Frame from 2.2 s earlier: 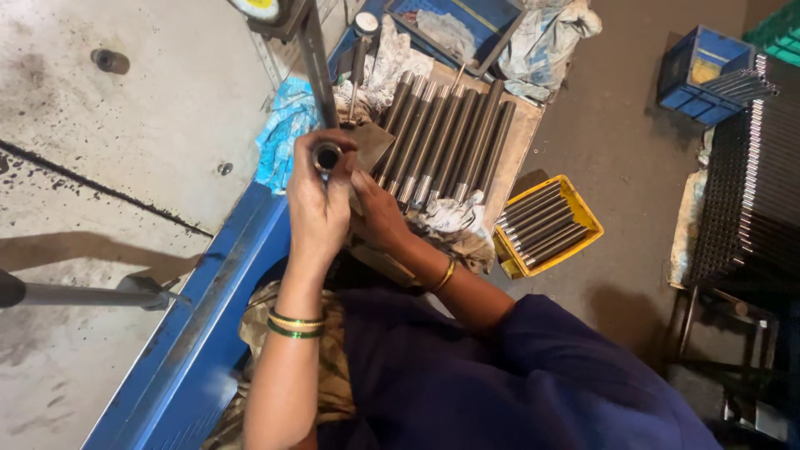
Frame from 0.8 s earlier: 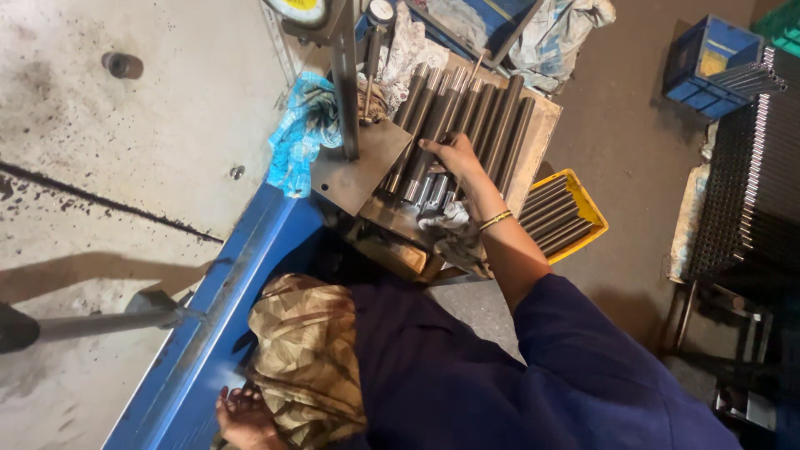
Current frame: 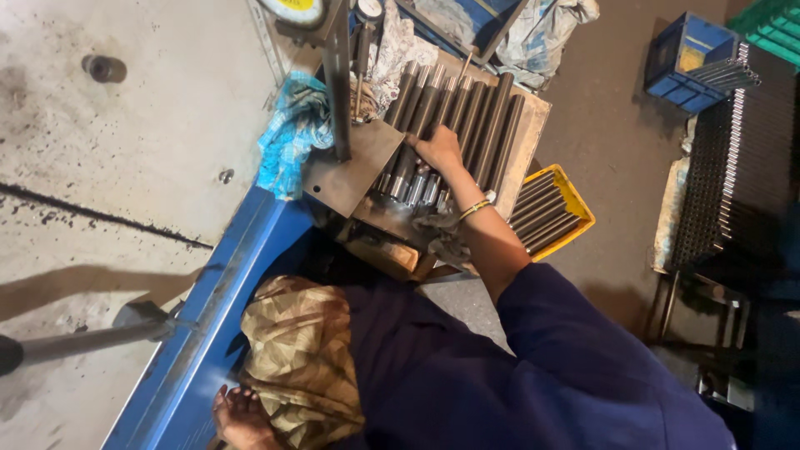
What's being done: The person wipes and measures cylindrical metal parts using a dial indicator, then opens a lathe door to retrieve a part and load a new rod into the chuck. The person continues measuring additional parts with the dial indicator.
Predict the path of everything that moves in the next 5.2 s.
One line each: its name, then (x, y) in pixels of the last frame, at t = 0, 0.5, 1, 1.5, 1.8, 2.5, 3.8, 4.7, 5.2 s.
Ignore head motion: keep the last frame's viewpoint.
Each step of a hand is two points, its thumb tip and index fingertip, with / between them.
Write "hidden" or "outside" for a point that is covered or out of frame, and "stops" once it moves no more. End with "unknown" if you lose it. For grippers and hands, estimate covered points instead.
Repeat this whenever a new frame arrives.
steel tube with machined ends: (420, 129) (407, 148) stops
stained white rag: (445, 235) (445, 235) (442, 229) (419, 200) (324, 184) (390, 227) (519, 288) (509, 289) (425, 250)
left hand: (212, 394)/(219, 383) (215, 396)/(215, 386) (214, 393)/(211, 386) (212, 404)/(210, 393) (213, 410)/(210, 399) (206, 412)/(207, 397) (201, 414)/(201, 399) (200, 408)/(203, 394) (203, 418)/(201, 409)
right hand: (408, 137)/(417, 144) (420, 122)/(443, 111) (435, 263)/(442, 197) (438, 215)/(423, 178) (334, 193)/(310, 163) (416, 233)/(382, 216) (507, 270)/(505, 252) (500, 279)/(489, 259) (433, 246)/(430, 221)

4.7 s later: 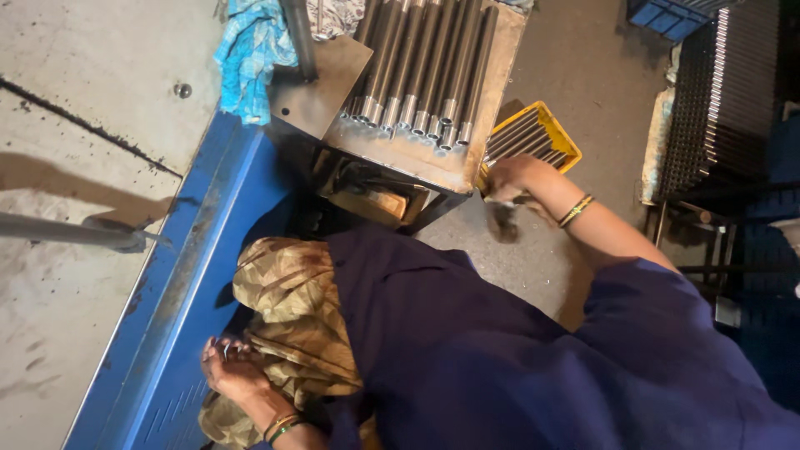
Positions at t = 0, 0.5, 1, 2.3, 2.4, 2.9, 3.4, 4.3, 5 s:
stained white rag: (506, 210) (412, 166) (365, 207) (273, 189) (279, 174) (279, 216) (244, 224) (399, 49) (433, 156)
left hand: (209, 351)/(210, 339) (213, 359)/(211, 352) (214, 354)/(210, 348) (296, 187)/(302, 158) (277, 198)/(278, 166) (258, 215)/(254, 197) (248, 221)/(246, 206) (280, 247)/(294, 234) (212, 332)/(213, 324)
right hand: (496, 201)/(484, 184) (421, 161)/(416, 137) (371, 170)/(362, 162) (301, 160)/(267, 125) (302, 208)/(274, 172) (313, 244)/(300, 235) (290, 236)/(270, 181) (403, 8)/outside (430, 145)/(424, 139)

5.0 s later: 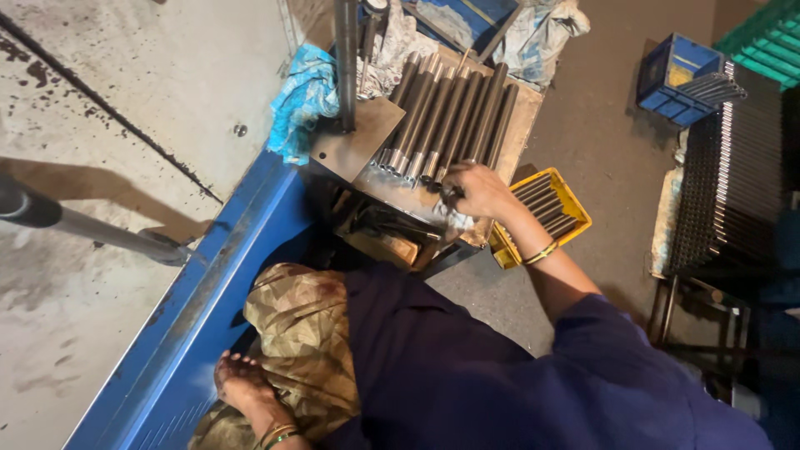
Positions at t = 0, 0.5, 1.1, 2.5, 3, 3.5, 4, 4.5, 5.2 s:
stained white rag: (455, 210) (451, 210) (454, 215) (402, 96) stops
left hand: (219, 355)/(222, 348) (222, 359)/(223, 352) (225, 355)/(226, 350) (216, 361)/(215, 354) (213, 358)/(216, 348) (88, 348)/(81, 332) (16, 85)/outside outside outside
right hand: (452, 199)/(447, 193) (445, 233)/(435, 201) (459, 233)/(452, 216) (377, 191)/(373, 183) (181, 230)/(161, 191) (117, 243)/(120, 243) (142, 250)/(129, 242) (168, 254)/(143, 214) (162, 251)/(143, 207)

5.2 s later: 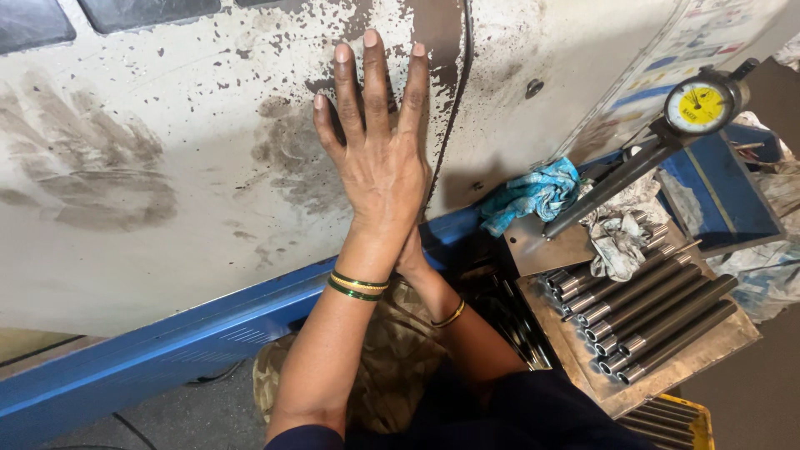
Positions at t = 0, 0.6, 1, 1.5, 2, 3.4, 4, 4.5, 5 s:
left hand: (406, 107)/(418, 50) (397, 116)/(412, 56) (388, 115)/(413, 58) (370, 128)/(411, 58) (364, 136)/(407, 56) (371, 137)/(407, 58) stops
right hand: (369, 232)/(381, 198) (364, 227)/(376, 194) (362, 225)/(371, 192) (359, 223)/(367, 193) (358, 221)/(362, 190) (358, 227)/(361, 195) stops

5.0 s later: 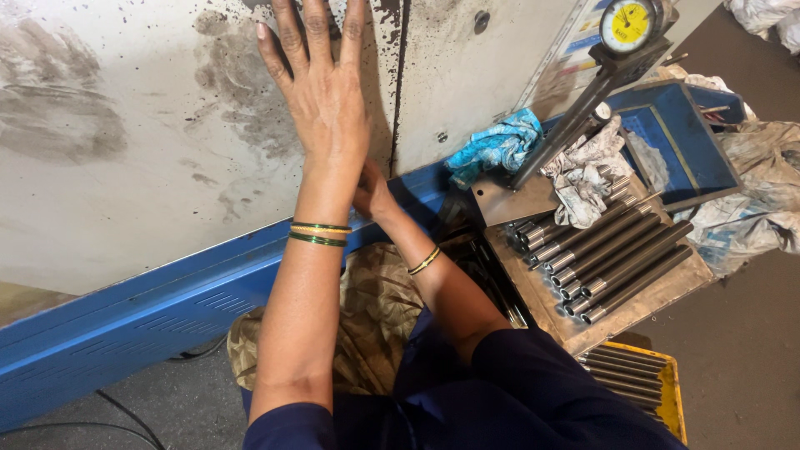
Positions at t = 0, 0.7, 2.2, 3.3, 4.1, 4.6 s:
left hand: (328, 76)/outside (340, 71)/(349, 13) (362, 75)/(362, 56) (359, 82)/(361, 76) stops

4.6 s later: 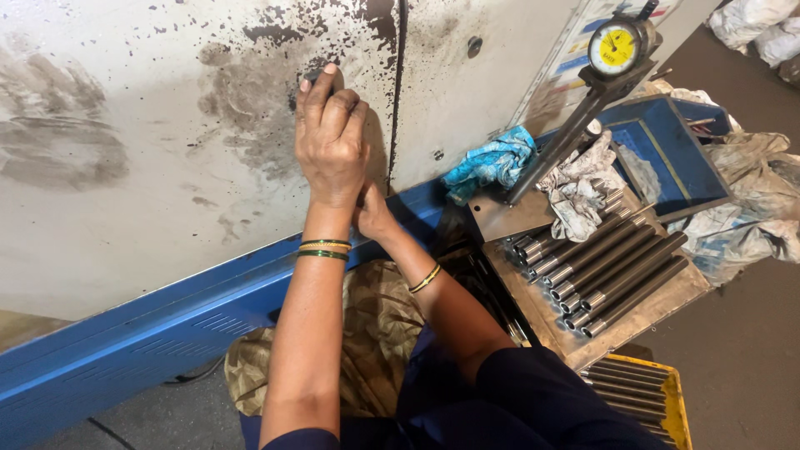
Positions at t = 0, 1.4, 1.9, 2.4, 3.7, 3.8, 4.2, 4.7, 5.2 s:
right hand: (335, 199)/(332, 177) (336, 201)/(333, 180) (336, 199)/(332, 180) (334, 192)/(338, 163) (341, 175)/(349, 143) (339, 173)/(344, 146) (333, 179)/(340, 141) (332, 181)/(336, 150) (334, 187)/(335, 165)

